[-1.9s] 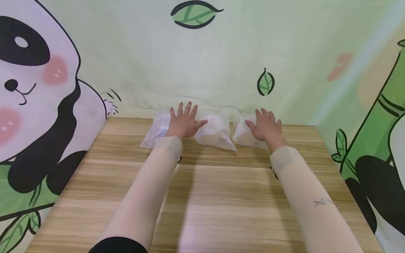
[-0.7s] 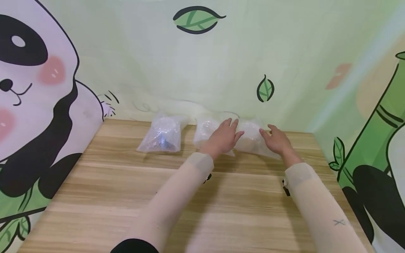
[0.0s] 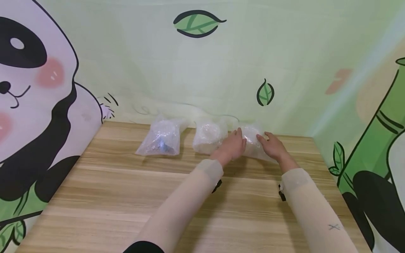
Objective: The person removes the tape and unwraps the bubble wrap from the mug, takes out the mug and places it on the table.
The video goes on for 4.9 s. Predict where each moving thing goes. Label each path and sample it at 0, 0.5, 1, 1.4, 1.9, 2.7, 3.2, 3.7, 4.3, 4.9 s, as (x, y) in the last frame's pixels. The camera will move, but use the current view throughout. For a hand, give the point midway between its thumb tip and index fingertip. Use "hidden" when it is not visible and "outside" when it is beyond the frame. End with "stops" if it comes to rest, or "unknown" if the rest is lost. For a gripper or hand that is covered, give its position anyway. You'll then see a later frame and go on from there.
bubble-wrapped mug: (252, 142) (252, 142) (254, 144) (257, 148) (259, 156) (261, 169) (245, 178) (228, 182) (217, 183) (217, 182)
left hand: (237, 132) (237, 133) (240, 135) (242, 140) (244, 149) (244, 162) (230, 170) (213, 175) (203, 177) (205, 177)

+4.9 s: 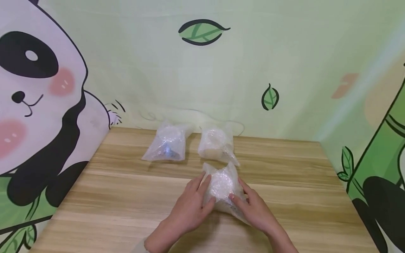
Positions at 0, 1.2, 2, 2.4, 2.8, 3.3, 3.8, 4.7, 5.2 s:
left hand: (211, 182) (222, 181) (227, 183) stops

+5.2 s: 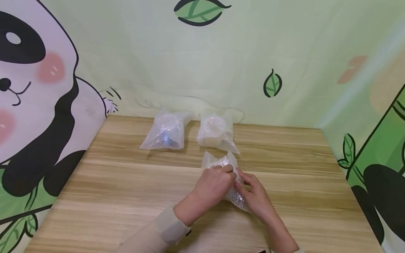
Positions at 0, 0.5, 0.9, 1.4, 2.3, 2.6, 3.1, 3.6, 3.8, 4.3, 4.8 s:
left hand: (227, 174) (227, 173) (228, 174) (228, 174) (227, 174) (226, 173) (224, 171) (222, 167) (222, 165) stops
right hand: (230, 171) (231, 171) (231, 171) (230, 171) (230, 172) (230, 172) (230, 171) (228, 172) (228, 171) (223, 169) (221, 169)

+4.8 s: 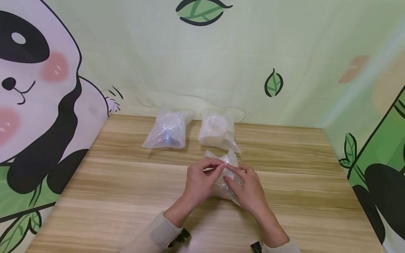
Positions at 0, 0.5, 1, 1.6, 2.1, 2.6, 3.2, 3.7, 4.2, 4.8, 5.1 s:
bubble-wrapped mug: (225, 177) (221, 177) (220, 178) (218, 178) stops
left hand: (221, 162) (216, 161) (208, 162) (194, 162) (184, 162) (175, 164) (168, 167) (161, 155) (180, 158) (195, 173) (191, 178)

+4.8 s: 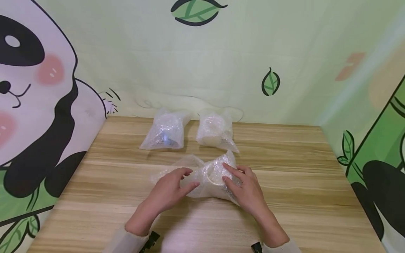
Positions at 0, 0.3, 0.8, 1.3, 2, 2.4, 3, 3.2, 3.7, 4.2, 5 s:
left hand: (194, 173) (189, 178) (185, 178) (184, 178) (183, 179) (182, 178) (199, 165) (211, 167) (217, 168) stops

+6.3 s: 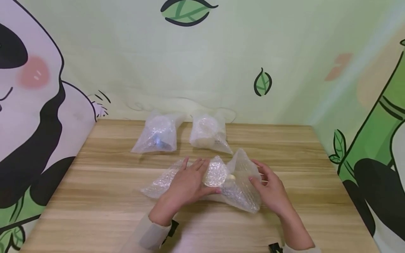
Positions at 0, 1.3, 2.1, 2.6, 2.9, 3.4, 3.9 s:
right hand: (244, 165) (264, 166) (266, 160) (240, 171) (237, 174) (241, 175) (243, 180)

